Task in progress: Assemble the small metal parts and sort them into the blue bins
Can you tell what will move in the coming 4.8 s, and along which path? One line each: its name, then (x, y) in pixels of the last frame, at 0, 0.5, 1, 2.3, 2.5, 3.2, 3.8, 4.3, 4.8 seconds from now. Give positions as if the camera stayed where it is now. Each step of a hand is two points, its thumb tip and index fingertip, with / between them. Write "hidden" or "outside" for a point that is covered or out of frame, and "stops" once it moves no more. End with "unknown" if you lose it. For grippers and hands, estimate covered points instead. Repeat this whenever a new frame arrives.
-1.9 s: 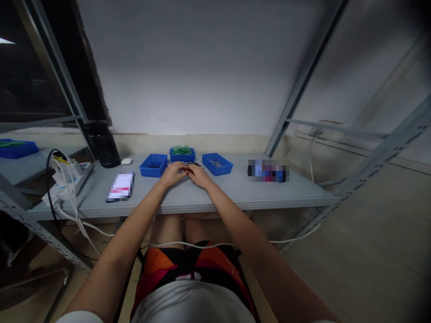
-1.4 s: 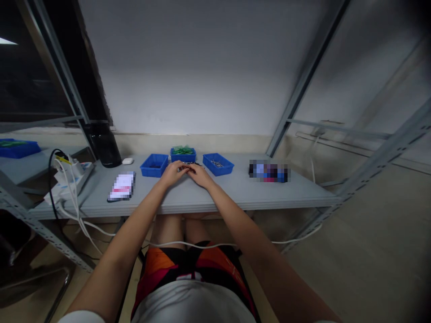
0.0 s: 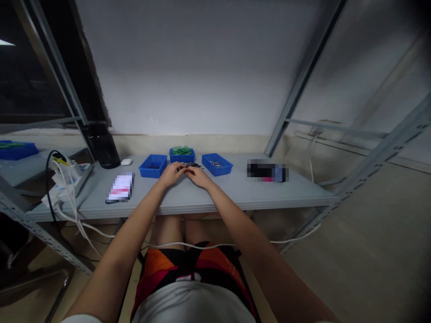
left hand: (185, 169)/(186, 169) (185, 173)/(187, 173) (167, 158)/(166, 159) (182, 174)/(184, 175) (181, 171)/(183, 172) (186, 170)/(187, 169) (185, 171)/(185, 172) stops
right hand: (186, 173)/(183, 174) (188, 168)/(186, 170) (197, 170)/(192, 169) (188, 172)/(186, 173) (189, 171)/(187, 171) (187, 172)/(184, 172) (187, 168)/(186, 170) (187, 170)/(185, 171) (188, 170)/(185, 168)

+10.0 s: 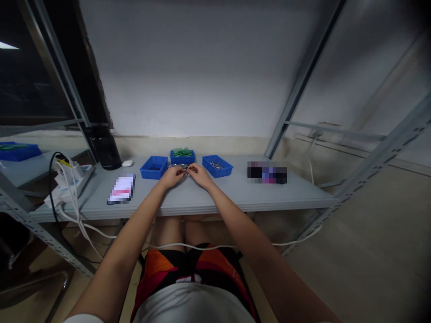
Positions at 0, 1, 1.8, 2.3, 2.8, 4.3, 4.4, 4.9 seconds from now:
small silver metal part: hidden hidden hidden hidden hidden (187, 169) (188, 169) (195, 165)
right hand: (188, 170)/(188, 171) (189, 175)/(186, 176) (190, 167)/(188, 169) (188, 169)/(186, 170) (189, 170)/(187, 172) (187, 169)/(186, 170) (189, 167)/(188, 170) (195, 166)/(196, 160)

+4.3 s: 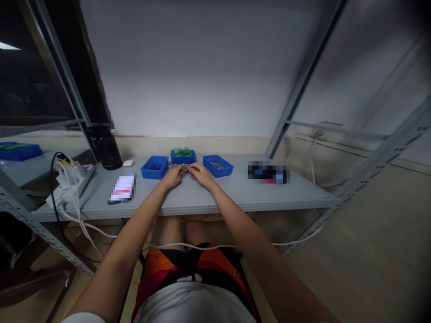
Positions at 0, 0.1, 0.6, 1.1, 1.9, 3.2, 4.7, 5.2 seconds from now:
small silver metal part: (188, 169) (189, 169) (196, 165) hidden hidden hidden hidden hidden
right hand: (188, 168)/(187, 170) (189, 166)/(188, 170) (196, 166)/(197, 159) (193, 176)/(190, 176) (191, 171)/(188, 172) (188, 172)/(186, 176) (191, 167)/(190, 169) (188, 175)/(186, 176)

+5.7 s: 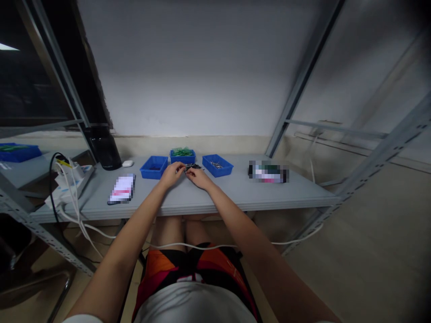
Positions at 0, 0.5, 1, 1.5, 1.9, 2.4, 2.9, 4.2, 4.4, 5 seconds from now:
left hand: (185, 168)/(186, 168) (182, 172)/(184, 173) (184, 174)/(186, 176) (185, 168)/(186, 168) (186, 170)/(186, 169) (183, 173)/(183, 174) (184, 177)/(182, 178) (182, 176)/(183, 176) (183, 175)/(184, 175) (185, 172)/(187, 171)
right hand: (187, 174)/(185, 176) (191, 168)/(189, 168) (189, 168)/(187, 168) (188, 172)/(186, 173) (187, 171)/(185, 172) (188, 169)/(186, 167) (187, 170)/(185, 171) stops

